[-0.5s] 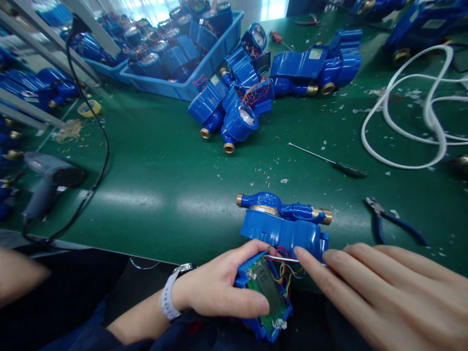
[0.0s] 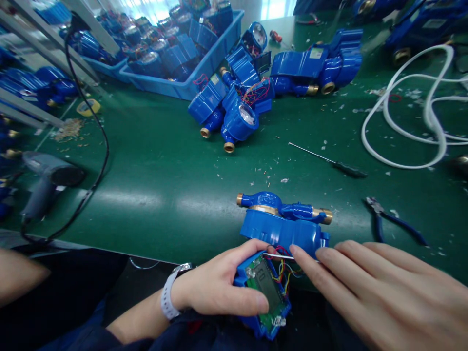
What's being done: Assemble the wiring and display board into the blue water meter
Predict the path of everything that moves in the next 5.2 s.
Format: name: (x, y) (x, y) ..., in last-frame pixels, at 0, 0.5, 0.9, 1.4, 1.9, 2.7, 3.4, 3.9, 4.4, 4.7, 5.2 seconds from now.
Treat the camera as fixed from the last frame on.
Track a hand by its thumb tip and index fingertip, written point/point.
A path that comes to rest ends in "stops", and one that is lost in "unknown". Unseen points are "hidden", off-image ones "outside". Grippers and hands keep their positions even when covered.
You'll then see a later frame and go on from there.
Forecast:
blue water meter body with brass fittings: (283, 224) (283, 224) (283, 224) (280, 235) (284, 220) (283, 215) stops
green LCD display board in blue housing: (264, 293) (263, 291) (265, 291) (252, 295) (252, 239) (259, 251) (253, 253) (262, 264) (259, 261) (279, 281) (311, 293)
screwdriver with green and black handle: (294, 257) (288, 256) (299, 266) (320, 272) (348, 255) (306, 328) (304, 290) (287, 273) (283, 274) (298, 279) (342, 291)
left hand: (271, 309)/(278, 259) (268, 302)/(277, 257) (268, 309)/(281, 254) (237, 292)/(261, 250) (238, 226)/(247, 222) (271, 273)/(245, 229) (265, 272)/(247, 229) (270, 296)/(247, 243) (272, 289)/(251, 232) (269, 298)/(283, 263) (301, 297)/(324, 275)
right hand: (345, 279)/(300, 259) (336, 274)/(293, 256) (337, 270)/(301, 261) (330, 275)/(301, 280) (349, 250)/(333, 242) outside/(286, 306) (313, 322)/(301, 292) (295, 294)/(283, 268) (292, 295)/(277, 267) (307, 300)/(290, 273) (351, 309)/(329, 285)

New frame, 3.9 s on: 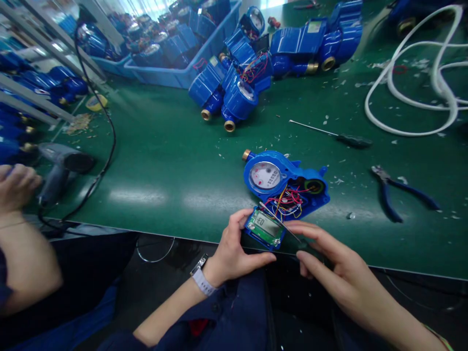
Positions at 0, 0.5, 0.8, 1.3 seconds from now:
green LCD display board in blue housing: (264, 229) (261, 226) (280, 236) (313, 241)
screwdriver with green and black handle: (289, 232) (285, 232) (300, 232) (345, 236)
left hand: (274, 258)/(249, 211) (275, 249)/(253, 201) (271, 247)/(285, 225) (302, 237)/(327, 230)
right hand: (298, 249)/(285, 229) (294, 249)/(279, 227) (309, 248)/(292, 229) (354, 249)/(331, 234)

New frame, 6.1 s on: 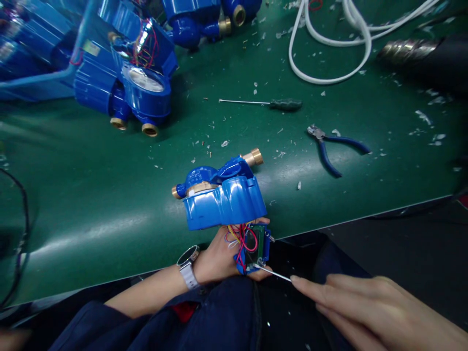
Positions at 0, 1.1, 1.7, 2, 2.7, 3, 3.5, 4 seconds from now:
screwdriver with green and black handle: (289, 279) (284, 278) (281, 274) (274, 270) (266, 274) (267, 271) (264, 273) (262, 271)
left hand: (273, 276)/(268, 227) (261, 276)/(264, 233) (264, 278)/(263, 235) (265, 278)/(264, 235) (266, 278)/(264, 233) (264, 280)/(262, 227) (265, 281)/(264, 231) (202, 261)/(249, 216)
right hand: (351, 306)/(294, 283) (343, 299)/(288, 280) (321, 280)/(287, 275) (326, 281)/(281, 270) (297, 284)/(267, 279) (306, 287)/(270, 276) (300, 285)/(266, 277) (283, 286)/(260, 278)

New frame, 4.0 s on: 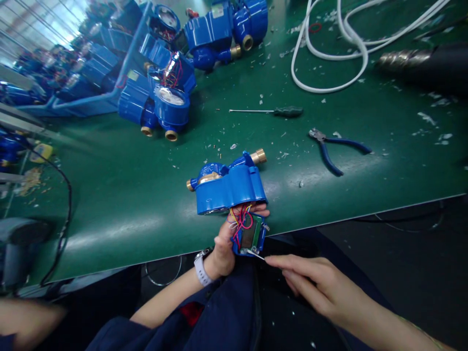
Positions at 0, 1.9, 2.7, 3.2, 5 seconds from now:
green LCD display board in blue housing: (250, 234) (243, 238) (241, 237) (241, 239) hidden
screwdriver with green and black handle: (264, 258) (253, 264) (248, 262) (247, 261) (248, 242)
left hand: (211, 236)/(253, 206) (214, 227)/(248, 215) (214, 225)/(244, 213) (214, 227)/(240, 213) unknown
right hand: (283, 272)/(262, 265) (255, 271)/(241, 278) (250, 269)/(240, 273) (257, 269)/(240, 264) (243, 254)/(252, 267)

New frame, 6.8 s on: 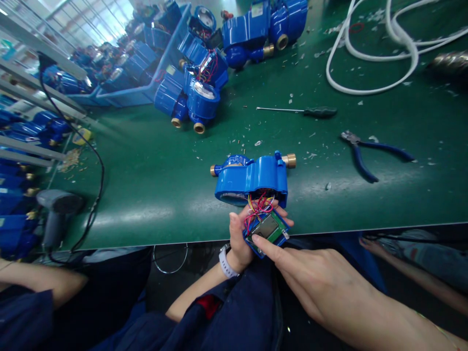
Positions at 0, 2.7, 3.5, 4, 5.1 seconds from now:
left hand: (230, 210)/(274, 204) (231, 217)/(269, 205) (235, 218)/(273, 212) (240, 219)/(273, 214) (240, 219)/(274, 214)

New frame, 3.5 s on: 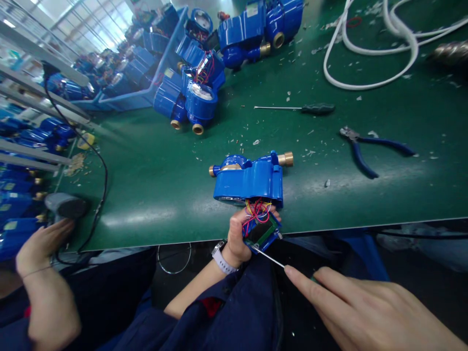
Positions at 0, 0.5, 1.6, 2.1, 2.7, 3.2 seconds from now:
left hand: (233, 216)/(271, 210) (237, 217)/(271, 212) (238, 217)/(272, 212) (242, 213)/(271, 212) (239, 216)/(270, 211) (239, 213)/(269, 209)
right hand: (342, 301)/(288, 270) (329, 286)/(284, 269) (339, 290)/(288, 265) (336, 290)/(285, 265) (311, 278)/(281, 267) (306, 272)/(283, 261)

